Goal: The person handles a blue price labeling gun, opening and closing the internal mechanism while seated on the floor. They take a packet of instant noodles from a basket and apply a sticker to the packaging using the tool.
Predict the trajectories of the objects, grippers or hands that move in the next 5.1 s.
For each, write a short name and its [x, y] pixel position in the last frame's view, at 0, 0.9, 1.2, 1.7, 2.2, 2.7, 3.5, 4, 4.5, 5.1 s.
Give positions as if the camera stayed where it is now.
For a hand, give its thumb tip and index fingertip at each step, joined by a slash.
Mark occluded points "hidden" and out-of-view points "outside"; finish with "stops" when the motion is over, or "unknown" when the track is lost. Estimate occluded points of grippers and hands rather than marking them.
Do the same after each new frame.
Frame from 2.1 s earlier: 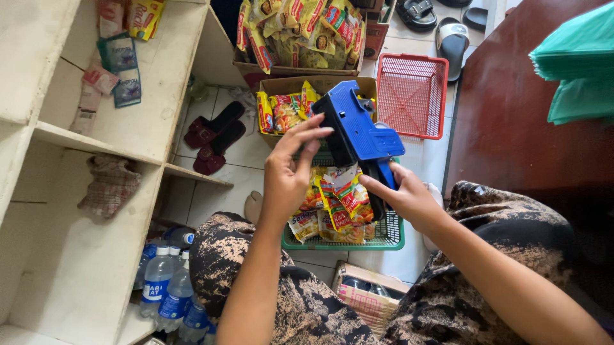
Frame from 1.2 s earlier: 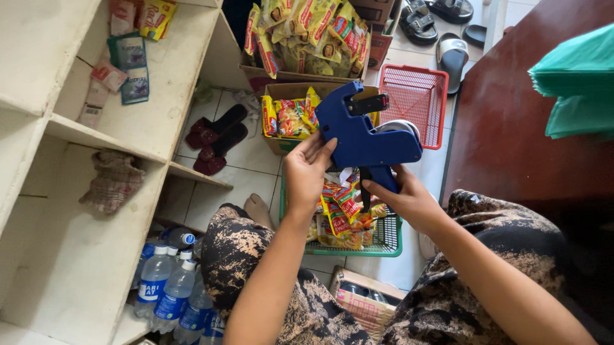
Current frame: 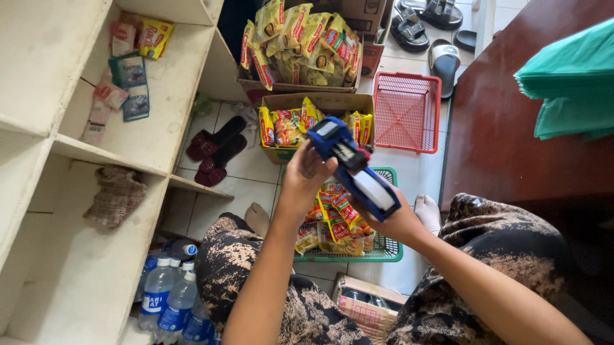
blue price labeling gun: [351, 165] [383, 166] [383, 170] [380, 170] [391, 168] [382, 172] [380, 170] [388, 165] [413, 146] [417, 144]
small white price sticker: hidden hidden hidden hidden hidden hidden [328, 148] [330, 158] [358, 191] [364, 188]
left hand: [334, 159]/[326, 140] [317, 150]/[318, 134] [318, 150]/[320, 136] [320, 152]/[323, 140] [322, 156]/[321, 143] [326, 156]/[328, 138] [318, 149]/[321, 146] [325, 169]/[327, 157] [347, 189]/[356, 170] [353, 183]/[361, 174]
right hand: [358, 209]/[354, 190] [373, 207]/[378, 215] [379, 211]/[385, 227] [379, 214]/[369, 219] [384, 210]/[379, 210] [378, 212]/[379, 223] [383, 213]/[375, 216] [384, 207]/[377, 211] [379, 195]/[379, 184] [378, 193]/[383, 180]

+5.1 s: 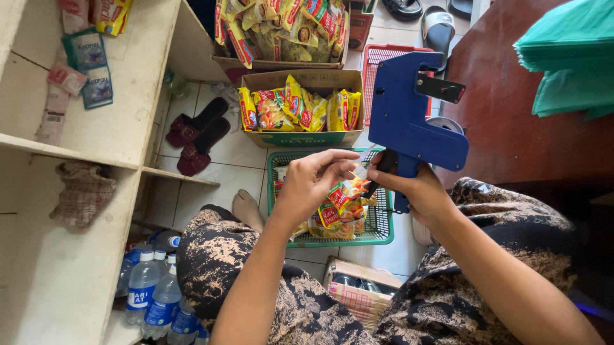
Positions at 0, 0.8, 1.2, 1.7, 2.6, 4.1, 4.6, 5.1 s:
blue price labeling gun: [414, 121] [405, 122] [396, 109] [392, 98] [395, 96] [453, 99] [459, 102] [460, 102]
yellow instant noodle packet: [301, 103] [301, 103] [301, 103] [301, 103] [303, 111] [375, 154] [369, 147] [374, 135]
small white price sticker: [359, 171] [340, 161] [331, 156] hidden hidden hidden hidden hidden
left hand: [347, 166]/[355, 155] [341, 168]/[344, 161] [324, 161]/[325, 157] [274, 146]/[272, 139] [314, 126]/[292, 116] [341, 130]/[339, 123] [318, 123]/[322, 122] [351, 125]/[326, 99]
right hand: [373, 175]/[378, 161] [368, 171]/[367, 161] [361, 163]/[359, 155] [362, 156]/[362, 146] [371, 141]/[367, 140] [413, 137]/[410, 129] [416, 135]/[415, 129] [412, 136]/[407, 126]

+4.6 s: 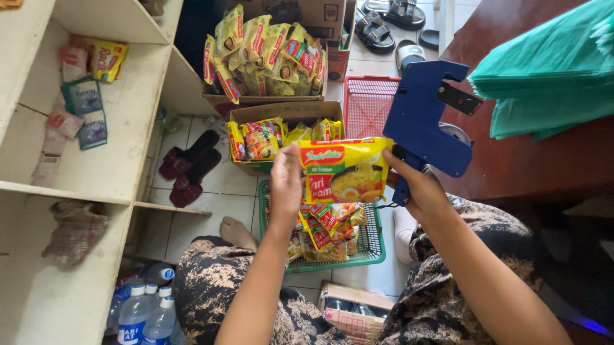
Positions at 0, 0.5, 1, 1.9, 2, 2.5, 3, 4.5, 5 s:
blue price labeling gun: [426, 125] [426, 124] [454, 118] [427, 120] [428, 120] [422, 128] [404, 147] [364, 159] [394, 147]
yellow instant noodle packet: [344, 171] [350, 158] [369, 148] [357, 160] [353, 158] [313, 140] [292, 130] [307, 118] [291, 127]
left hand: [298, 149]/[301, 147] [326, 151]/[302, 128] [302, 144]/[279, 117] [322, 161]/[327, 156] [320, 155]/[326, 157] [288, 147]/[291, 140] [265, 140]/[277, 140] [287, 136]/[301, 143] [257, 135]/[273, 140]
right hand: [390, 156]/[389, 150] [386, 157]/[382, 148] [406, 151]/[401, 137] [391, 160]/[390, 146] [390, 161]/[389, 146] [389, 165]/[388, 161] [380, 181]/[383, 186] [353, 193]/[357, 177] [372, 182]/[374, 178]

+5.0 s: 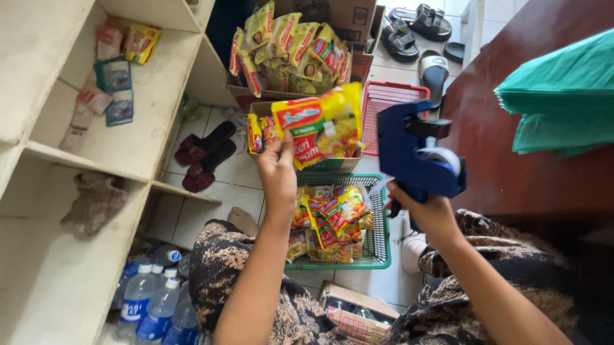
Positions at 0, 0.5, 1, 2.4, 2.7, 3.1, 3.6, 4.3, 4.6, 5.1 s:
blue price labeling gun: [418, 155] [432, 125] [418, 131] [417, 131] [428, 124] [427, 116] [427, 122] [425, 129] [451, 120] [451, 119]
yellow instant noodle packet: [319, 126] [348, 152] [363, 170] [342, 208] stops
yellow instant noodle packet: hidden hidden [346, 135] [346, 135] [346, 135] [351, 139] [352, 120] [365, 142] [383, 147] [380, 158]
left hand: [285, 131]/[299, 137] [308, 148]/[322, 151] [274, 168]/[286, 179] [317, 177]/[311, 166] [338, 145]/[330, 128] [350, 137]/[343, 130] [330, 115]/[328, 100] [322, 142]/[321, 122] [346, 149]/[339, 126] [341, 141]/[349, 148]
right hand: [392, 188]/[395, 184] [398, 162]/[394, 151] [389, 170]/[391, 160] [388, 165]/[389, 161] [394, 156]/[396, 150] [396, 145]/[395, 142] [398, 149]/[395, 147] [394, 169]/[391, 164] [412, 163]/[411, 150] [413, 160]/[413, 151]

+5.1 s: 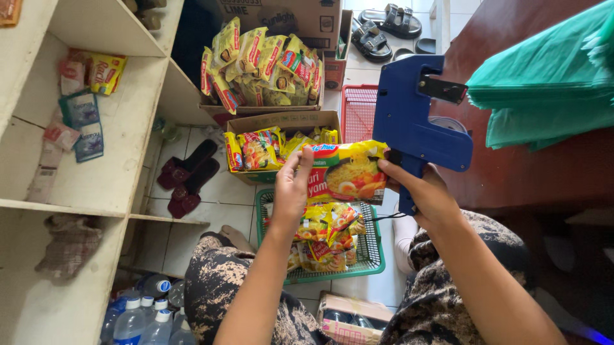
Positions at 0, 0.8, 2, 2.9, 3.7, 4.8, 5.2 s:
blue price labeling gun: [418, 121] [420, 125] [430, 118] [392, 155] [356, 165] [371, 172] [391, 130]
yellow instant noodle packet: [345, 172] [345, 169] [331, 183] [292, 144] [290, 139] [268, 136] [316, 164]
left hand: [309, 154]/[320, 158] [307, 155]/[293, 124] [281, 147]/[292, 144] [266, 142]/[275, 148] [270, 142]/[279, 154] [236, 147]/[247, 145] [284, 158]/[288, 171]
right hand: [385, 166]/[386, 155] [386, 166]/[386, 156] [390, 169]/[395, 151] [372, 192]/[377, 192] [346, 199]/[348, 179] [358, 209]/[364, 194] [356, 173]/[361, 165]

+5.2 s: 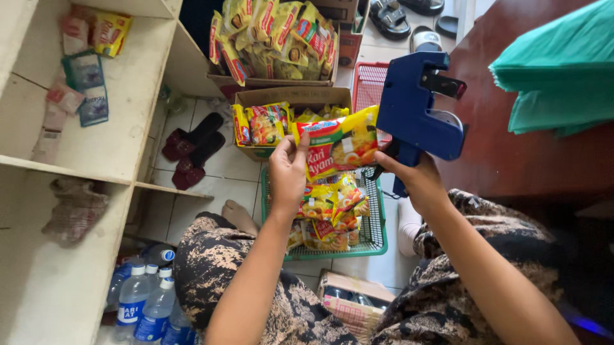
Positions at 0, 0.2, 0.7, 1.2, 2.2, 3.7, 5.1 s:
blue price labeling gun: [418, 113] [414, 122] [402, 131] [394, 122] [376, 100] [449, 103] [448, 108]
yellow instant noodle packet: [338, 144] [335, 148] [326, 188] [335, 200] stops
yellow instant noodle packet: hidden hidden [310, 127] [310, 127] [309, 135] [324, 114] [384, 148]
left hand: [305, 137]/[308, 151] [300, 139]/[307, 146] [296, 178]/[292, 185] [289, 161]/[283, 150] [300, 146]/[280, 128] [325, 128]/[290, 116] [348, 142]/[339, 117]
right hand: [378, 156]/[382, 149] [377, 162]/[380, 156] [373, 167]/[373, 164] [367, 161]/[368, 157] [350, 136]/[348, 132] [422, 122]/[412, 127] [415, 153]/[404, 143]

